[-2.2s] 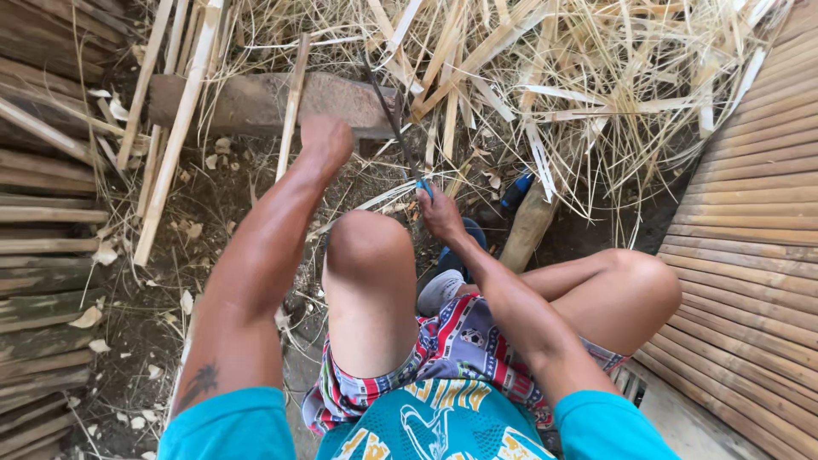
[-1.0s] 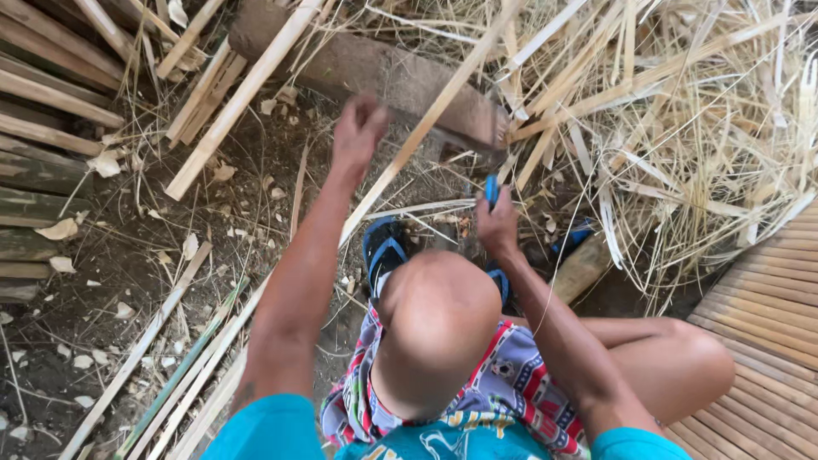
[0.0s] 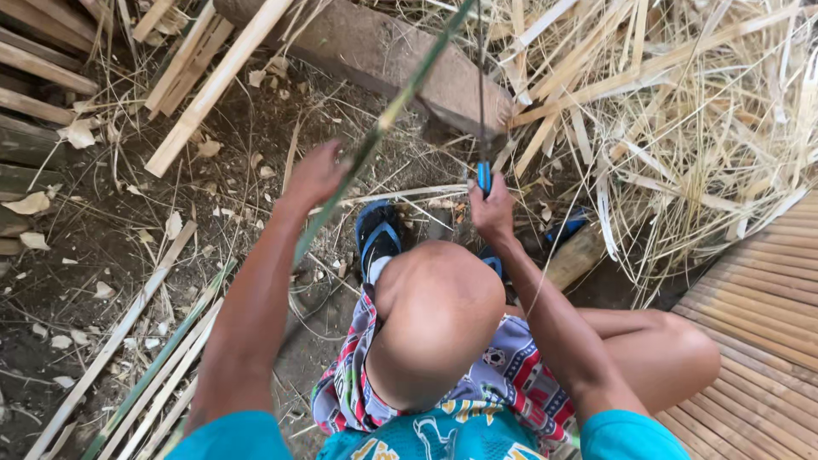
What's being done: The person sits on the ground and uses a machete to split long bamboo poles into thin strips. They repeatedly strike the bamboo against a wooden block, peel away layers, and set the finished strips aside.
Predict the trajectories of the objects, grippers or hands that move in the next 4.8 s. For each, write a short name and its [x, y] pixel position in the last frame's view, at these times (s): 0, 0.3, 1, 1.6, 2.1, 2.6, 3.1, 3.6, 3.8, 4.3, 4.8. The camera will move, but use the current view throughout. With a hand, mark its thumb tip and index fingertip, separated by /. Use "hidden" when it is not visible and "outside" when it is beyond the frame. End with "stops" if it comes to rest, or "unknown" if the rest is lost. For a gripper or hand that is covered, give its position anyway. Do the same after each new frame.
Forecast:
machete with blue handle: [482, 102] [471, 107] [455, 115] [471, 135] [462, 102] [435, 105] [405, 135] [446, 82] [370, 147] [414, 139] [398, 132]
long bamboo strip with one green side: [358, 160] [356, 156] [335, 181] [352, 203] [353, 200] [353, 185] [349, 193] [354, 193] [362, 170] [314, 223] [343, 201]
left hand: [354, 161]/[349, 142] [354, 166]/[348, 149] [345, 182]/[335, 183] [359, 198]/[351, 210] [363, 179]/[348, 152] [373, 180]/[377, 187] [357, 202]/[353, 196] [359, 202]/[359, 189] [373, 176]/[370, 184] [321, 234]/[315, 241] [348, 213]/[341, 213]
right hand: [473, 185]/[480, 186] [468, 187]/[479, 191] [461, 185]/[472, 188] [465, 186]/[479, 187] [467, 184]/[481, 184] [470, 183]/[481, 170] [456, 176]/[476, 170] [485, 133]/[510, 125] [437, 187]/[460, 175] [487, 170]/[508, 168] [453, 180]/[474, 179]

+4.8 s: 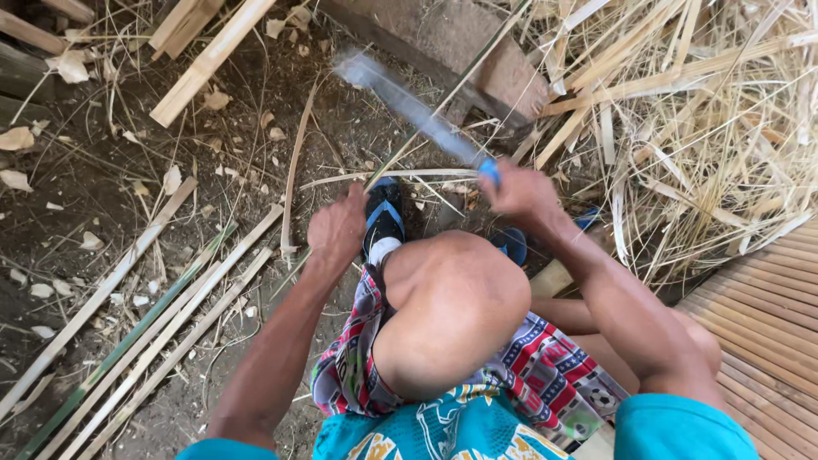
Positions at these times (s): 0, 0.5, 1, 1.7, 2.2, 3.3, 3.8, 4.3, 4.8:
machete with blue handle: [424, 119] [533, 60] [394, 159] [529, 63] [411, 159] [428, 120] [405, 173] [562, 48] [551, 50]
long bamboo strip with one green side: [367, 187] [350, 193] [372, 185] [373, 192] [374, 187] [420, 125] [383, 172] [351, 204] [365, 189]
left hand: [362, 199]/[354, 197] [355, 203]/[340, 188] [367, 195]/[356, 203] [371, 201]/[369, 210] [372, 203]/[367, 209] [408, 146]/[405, 144] [376, 188]/[365, 187] [347, 211]/[340, 212] [367, 201]/[366, 203]
right hand: [477, 175]/[497, 176] [548, 117]/[576, 120] [465, 192]/[484, 183] [542, 116]/[559, 126] [486, 185]/[504, 178] [489, 172]/[512, 164] [475, 193]/[497, 185] [570, 94]/[588, 104] [562, 105]/[584, 117]

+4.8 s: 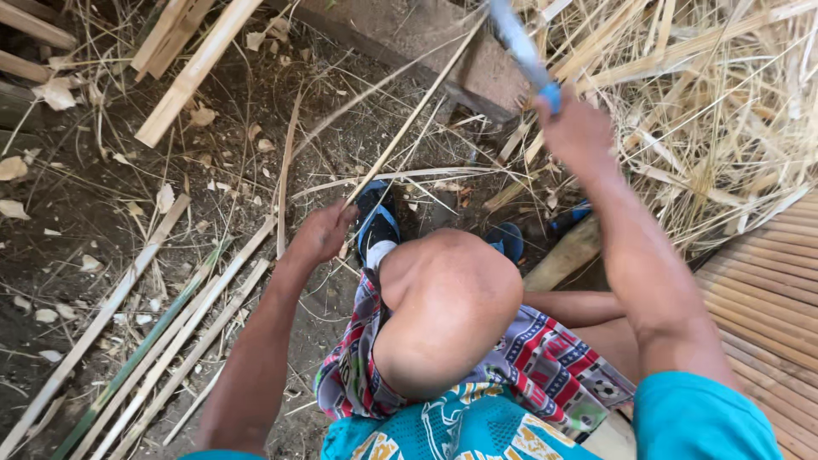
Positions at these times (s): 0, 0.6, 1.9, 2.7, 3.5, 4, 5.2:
machete with blue handle: [521, 49] [455, 83] [425, 113] [407, 132] [524, 67] [461, 88] [483, 76]
long bamboo strip with one green side: [351, 199] [361, 193] [363, 198] [394, 156] [356, 196] [355, 205] [359, 197]
left hand: [354, 211]/[353, 213] [361, 196]/[354, 199] [353, 211]/[350, 210] [393, 167]/[381, 166] [351, 206]/[351, 201] [347, 209]/[351, 213] [357, 206]/[353, 210]
right hand: [538, 101]/[561, 110] [494, 143]/[518, 144] [461, 187]/[478, 184] [478, 185]/[493, 185] [538, 114]/[550, 124] [494, 154]/[515, 157] [519, 144]/[535, 140]

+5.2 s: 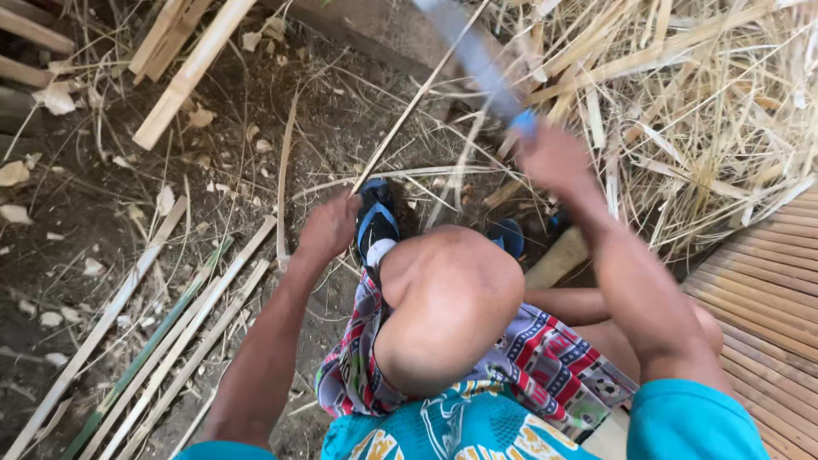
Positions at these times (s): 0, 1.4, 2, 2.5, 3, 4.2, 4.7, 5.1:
machete with blue handle: [479, 64] [495, 57] [504, 47] [409, 120] [435, 89] [397, 122] [517, 63] [426, 85]
long bamboo strip with one green side: [355, 190] [350, 190] [344, 202] [351, 196] [347, 197] [391, 148] [388, 151] [372, 179]
left hand: [353, 200]/[350, 204] [347, 202]/[338, 197] [340, 217]/[330, 210] [348, 202]/[341, 207] [345, 206]/[340, 203] [400, 148]/[385, 150] [383, 168]/[376, 138] [371, 188]/[362, 192]
right hand: [517, 134]/[533, 129] [522, 112]/[534, 117] [530, 103]/[545, 118] [480, 173]/[500, 165] [492, 151]/[511, 146] [469, 166]/[487, 167] [530, 123]/[544, 137] [474, 151]/[494, 158]

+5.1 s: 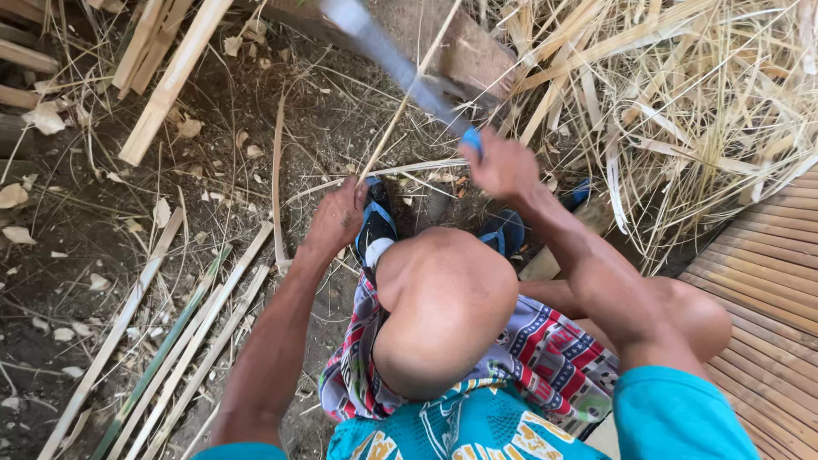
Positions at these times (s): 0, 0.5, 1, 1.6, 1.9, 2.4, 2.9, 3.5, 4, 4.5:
machete with blue handle: [409, 79] [372, 150] [370, 180] [374, 165] [393, 115] [408, 101] [511, 40] [391, 122] [510, 46] [475, 62]
long bamboo strip with one green side: [362, 179] [353, 194] [345, 195] [350, 180] [353, 180] [345, 186] [332, 197] [353, 188] [389, 142] [330, 210]
left hand: [361, 188]/[353, 193] [349, 201]/[349, 218] [342, 208]/[332, 212] [351, 187]/[339, 182] [350, 186]/[341, 190] [341, 193]/[340, 193] [331, 209]/[327, 204] [354, 196]/[347, 194] [398, 142]/[389, 142] [338, 210]/[328, 191]
right hand: [462, 144]/[484, 149] [449, 177]/[468, 160] [447, 195]/[469, 181] [446, 192]/[467, 175] [458, 181]/[480, 168] [469, 169]/[490, 161] [535, 90]/[552, 96] [458, 179]/[479, 167] [525, 101]/[545, 111] [509, 122]/[530, 129]

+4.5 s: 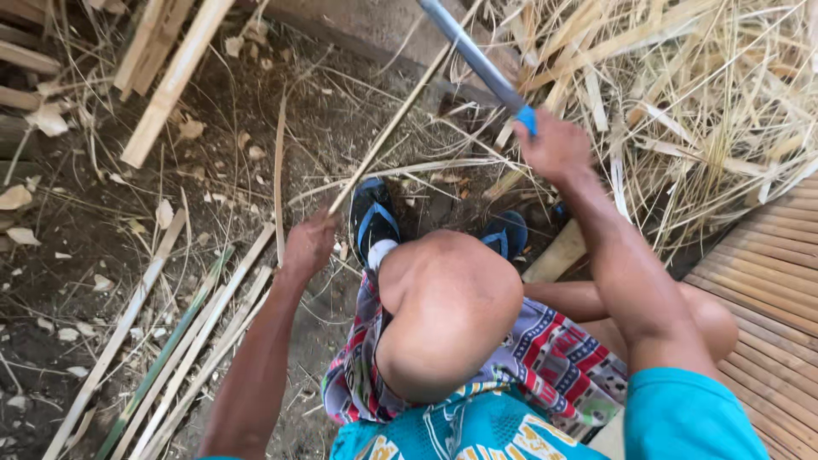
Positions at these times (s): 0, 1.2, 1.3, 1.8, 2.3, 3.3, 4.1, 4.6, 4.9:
machete with blue handle: [479, 64] [446, 59] [430, 81] [408, 101] [488, 41] [432, 76] [400, 105] [372, 149] [607, 19]
long bamboo strip with one green side: [334, 211] [344, 190] [342, 192] [360, 196] [345, 210] [375, 141] [353, 191] [355, 199] [337, 217]
left hand: [342, 211]/[331, 193] [340, 201]/[333, 204] [343, 200]/[332, 205] [362, 206]/[365, 218] [346, 217]/[344, 218] [378, 161]/[367, 126] [351, 195]/[351, 201] [353, 208]/[349, 207] [339, 219]/[332, 216]
right hand: [513, 123]/[534, 130] [477, 144]/[501, 140] [479, 148]/[505, 144] [470, 165]/[490, 163] [512, 107]/[533, 109] [476, 150]/[497, 146] [460, 168]/[478, 157] [436, 185]/[457, 172] [575, 59]/[586, 67]

